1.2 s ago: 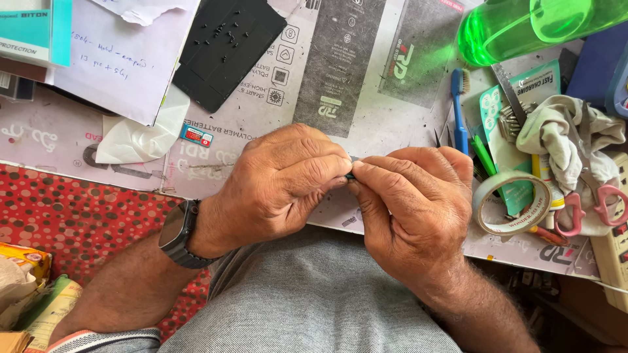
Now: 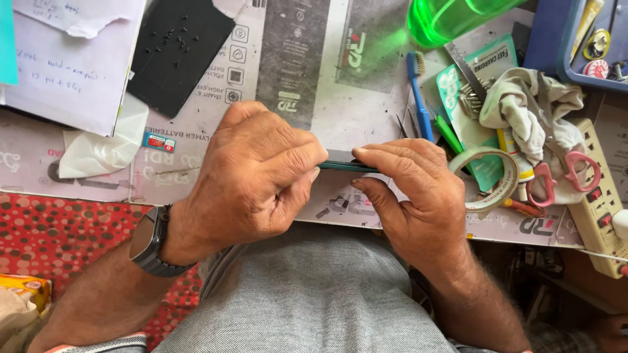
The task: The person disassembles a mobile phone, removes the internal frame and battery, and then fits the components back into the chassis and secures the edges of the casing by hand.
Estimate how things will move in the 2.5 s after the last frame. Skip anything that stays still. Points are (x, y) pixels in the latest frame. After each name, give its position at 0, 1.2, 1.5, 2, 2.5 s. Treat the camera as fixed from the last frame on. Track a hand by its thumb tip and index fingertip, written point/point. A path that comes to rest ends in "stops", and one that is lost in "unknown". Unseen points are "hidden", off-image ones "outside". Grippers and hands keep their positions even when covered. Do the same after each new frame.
black smartphone with teal edge: (343, 162) (321, 178) (318, 181) (320, 179) (317, 173)
left hand: (312, 167)/(320, 154) (292, 223)/(302, 205) (298, 223)/(305, 211) (294, 216)/(303, 203) (302, 217)/(310, 205)
right hand: (352, 182)/(362, 151) (343, 213)/(353, 205) (339, 225)/(355, 188) (349, 222)/(360, 191) (339, 220)/(355, 189)

